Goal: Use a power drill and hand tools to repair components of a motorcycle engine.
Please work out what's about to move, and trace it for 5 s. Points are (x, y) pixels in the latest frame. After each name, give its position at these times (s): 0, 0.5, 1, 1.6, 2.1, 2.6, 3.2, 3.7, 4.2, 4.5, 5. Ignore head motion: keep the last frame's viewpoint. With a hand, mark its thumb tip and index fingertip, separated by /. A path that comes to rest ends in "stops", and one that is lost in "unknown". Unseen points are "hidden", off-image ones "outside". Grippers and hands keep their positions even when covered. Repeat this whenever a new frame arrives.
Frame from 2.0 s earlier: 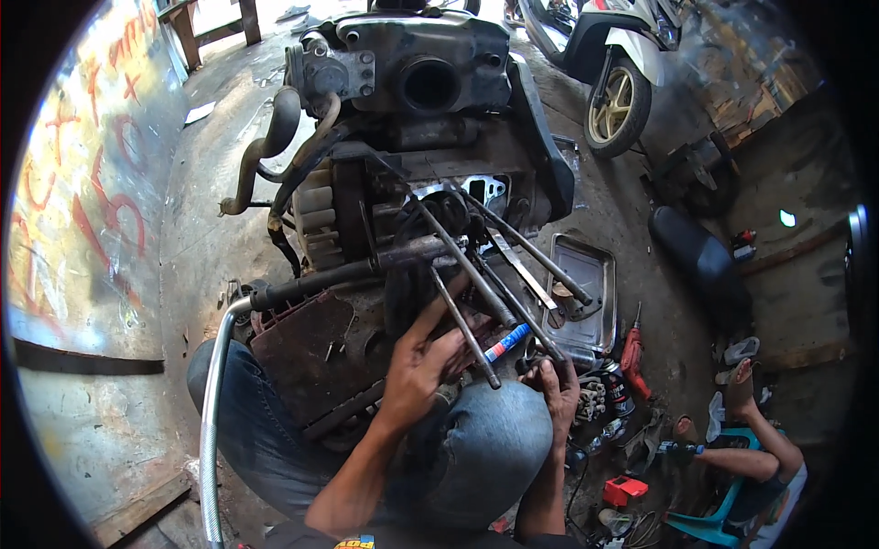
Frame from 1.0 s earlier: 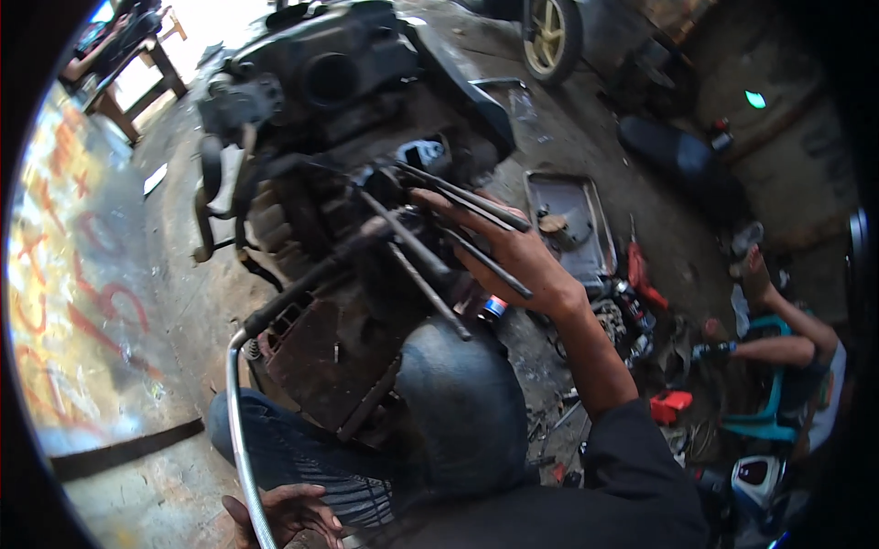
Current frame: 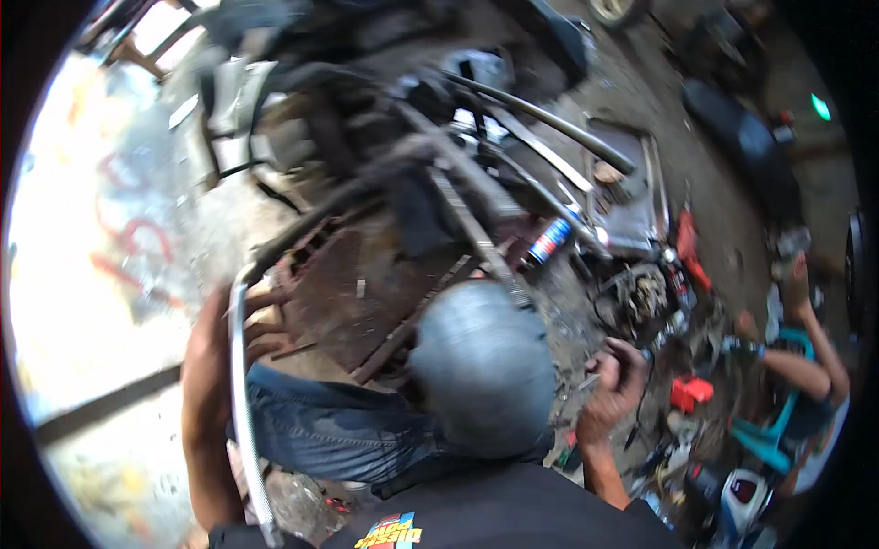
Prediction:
chrome L-shaped socket wrench with black extension: (239, 350) (243, 387) (219, 394) (268, 378) (272, 371) (190, 391) (253, 375) (254, 370) (246, 375) (266, 380) (201, 401)
left hand: (212, 284)/(261, 284) (249, 222)/(301, 213) (257, 227)/(296, 213) (288, 229)/(304, 259) (289, 237)/(302, 270) (284, 211)/(300, 259) (293, 217)/(299, 260) (287, 222)/(289, 277) (287, 223)/(298, 268) (281, 242)/(298, 287) (283, 217)/(285, 268)
right hand: (597, 370)/(597, 359) (256, 471)/(242, 415) (241, 485)/(231, 478) (305, 477)/(315, 456) (319, 442)/(324, 430) (169, 466)/(162, 484) (301, 495)/(304, 473) (313, 463)/(305, 460) (301, 469)/(293, 480) (323, 468)/(318, 467) (209, 528)/(223, 531)

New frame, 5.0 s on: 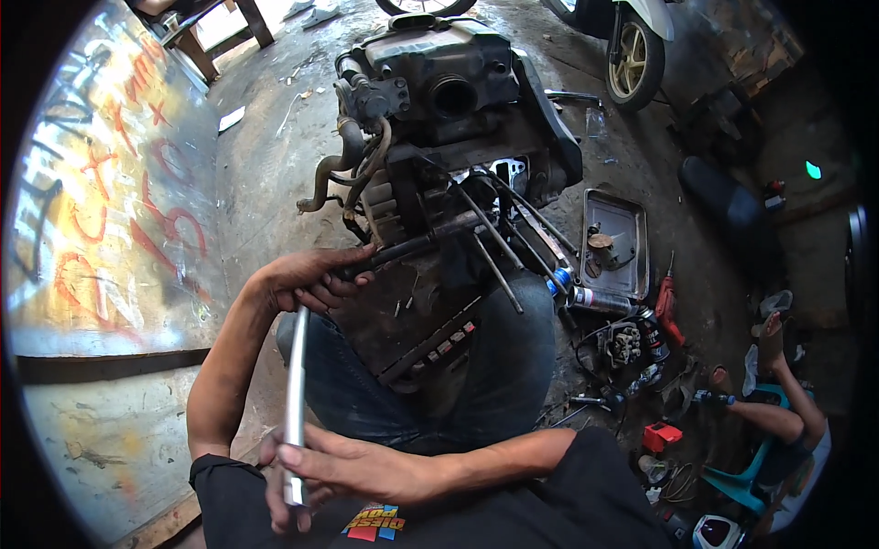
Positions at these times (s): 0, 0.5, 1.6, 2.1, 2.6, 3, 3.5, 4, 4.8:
chrome L-shaped socket wrench with black extension: (298, 354) (249, 374) (337, 355) (322, 361) (302, 352) (340, 346) (320, 355) (306, 355) (317, 361)
left hand: (367, 244)/(361, 280) (370, 242)/(363, 272) (372, 251)/(363, 287) (369, 244)/(361, 278) (377, 240)/(357, 275) (385, 251)/(367, 283) (372, 245)/(360, 280) stops
right hand: (287, 444)/(277, 461) (231, 442)/(241, 387) (367, 474)/(388, 472) (328, 529)/(349, 517) (240, 491)/(250, 471) (376, 459)/(388, 455) (331, 512)/(352, 506) (264, 502)/(288, 494) (303, 519)/(328, 514)

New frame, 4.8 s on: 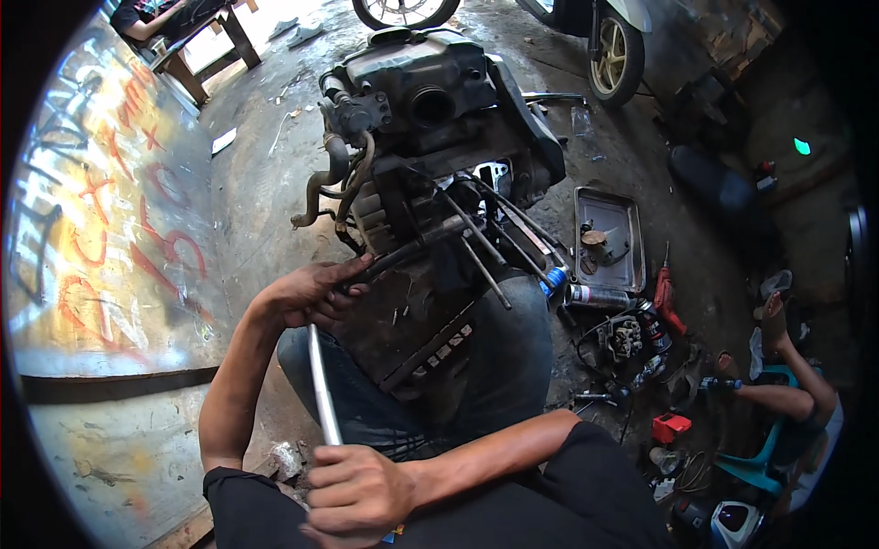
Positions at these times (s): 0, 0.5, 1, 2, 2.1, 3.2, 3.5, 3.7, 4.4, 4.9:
chrome L-shaped socket wrench with black extension: (317, 368) (304, 357) (331, 361) (302, 357) (304, 359) (275, 321) (310, 361) (338, 351) (302, 357) (296, 347)
right hand: (309, 522)/(333, 517) (252, 500)/(269, 485) (366, 504)/(384, 497) (281, 521)/(279, 506) (292, 521)/(292, 507) (162, 405)/(182, 397) (301, 494)/(316, 483) (376, 473)/(387, 467) (232, 493)/(244, 481) (235, 481)/(239, 464)

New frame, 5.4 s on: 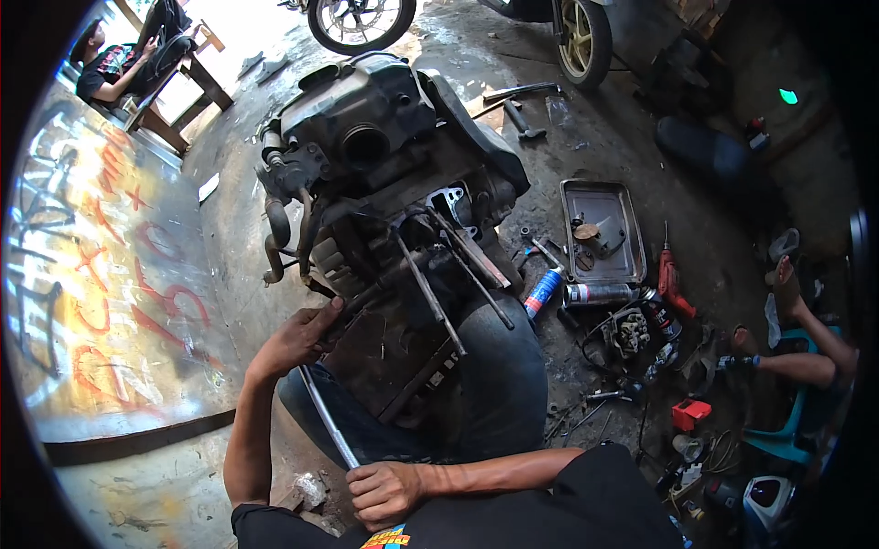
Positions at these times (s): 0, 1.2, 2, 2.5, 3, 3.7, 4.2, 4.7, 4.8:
chrome L-shaped socket wrench with black extension: (319, 402) (304, 407) (294, 397) (265, 378) (277, 388) (249, 370) (197, 318) (213, 311) (208, 316)
left hand: (337, 299)/(333, 342) (342, 321)/(331, 326) (351, 287)/(352, 323) (357, 282)/(343, 313) (361, 291)/(356, 307) (351, 268)/(327, 313) (356, 265)/(330, 305) (292, 288)/(318, 311) (264, 324)/(297, 329)
right hand: (362, 519)/(369, 511) (297, 493)/(310, 494) (246, 470)/(266, 472) (249, 492)/(233, 439) (285, 517)/(256, 458) (174, 439)/(192, 392) (136, 318)/(170, 306) (146, 311)/(166, 301) (150, 318)/(166, 309)

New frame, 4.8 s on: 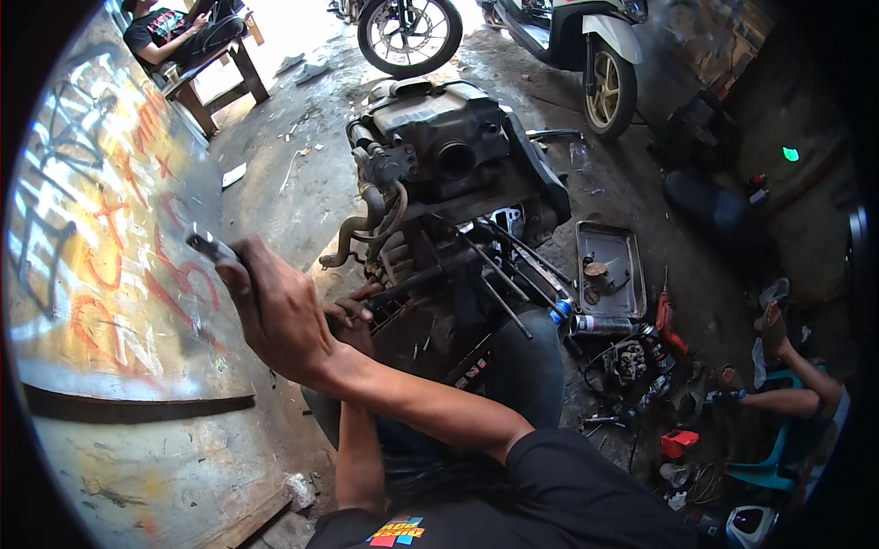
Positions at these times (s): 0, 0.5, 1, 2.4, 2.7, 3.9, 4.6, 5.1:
chrome L-shaped socket wrench with black extension: (275, 285) (290, 334) (267, 282) (304, 268) (311, 272) (321, 292) (327, 368) (332, 378)
left hand: (322, 307)/(351, 317) (324, 333)/(349, 341) (337, 324)/(349, 333) (351, 333)/(318, 316) (346, 310)/(334, 298) (324, 286)/(318, 288) (310, 285)/(316, 311) (317, 285)/(325, 313)
right hand: (225, 269)/(240, 266) (249, 348)/(258, 329) (248, 286)/(268, 291) (304, 282)/(308, 269) (353, 311)/(340, 292) (355, 304)/(341, 270) (373, 453)/(349, 428) (371, 450)/(363, 426)

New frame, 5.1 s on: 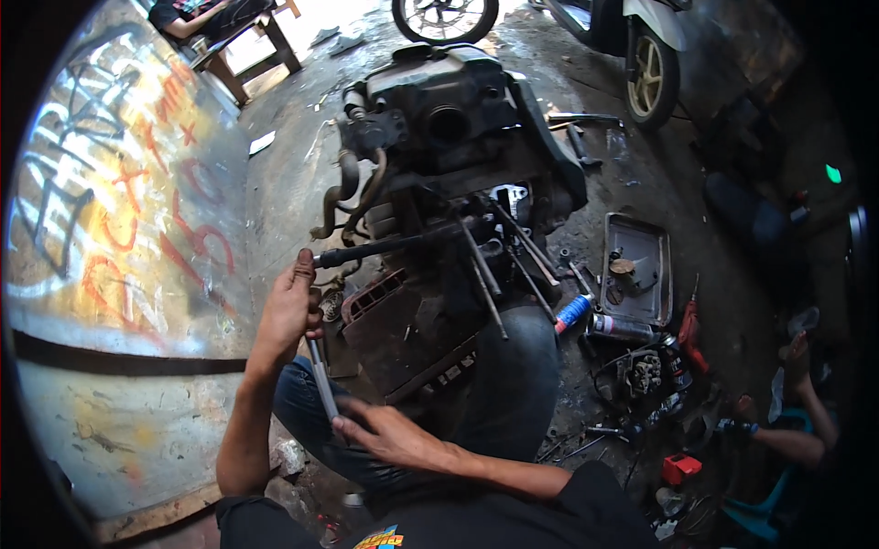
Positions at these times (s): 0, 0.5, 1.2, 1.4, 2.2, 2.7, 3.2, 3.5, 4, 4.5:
chrome L-shaped socket wrench with black extension: (313, 346) (304, 350) (302, 357) (300, 357) (310, 353) (331, 365) (335, 363) (339, 363) (348, 363) (353, 353)
T-handle socket wrench: hidden (549, 430) (549, 430) (542, 436) (541, 475) (597, 433) (666, 300) (643, 238) (664, 300) hidden
left hand: (307, 249)/(315, 278) (310, 255)/(311, 287) (290, 272)/(301, 283) (288, 279)/(301, 285) (300, 278)/(314, 291) (312, 281)/(327, 303) (318, 279)/(333, 299) (320, 278)/(333, 299) (323, 280)/(337, 301) (326, 274)/(348, 297)
right hand: (343, 426)/(342, 400) (641, 357)/(636, 348) (536, 457)/(545, 445) (533, 465)/(542, 454) (523, 498)/(531, 495) (640, 461)/(647, 441) (798, 302)/(781, 330) (744, 237)/(741, 262) (729, 289)/(723, 298) (640, 393)/(637, 400)

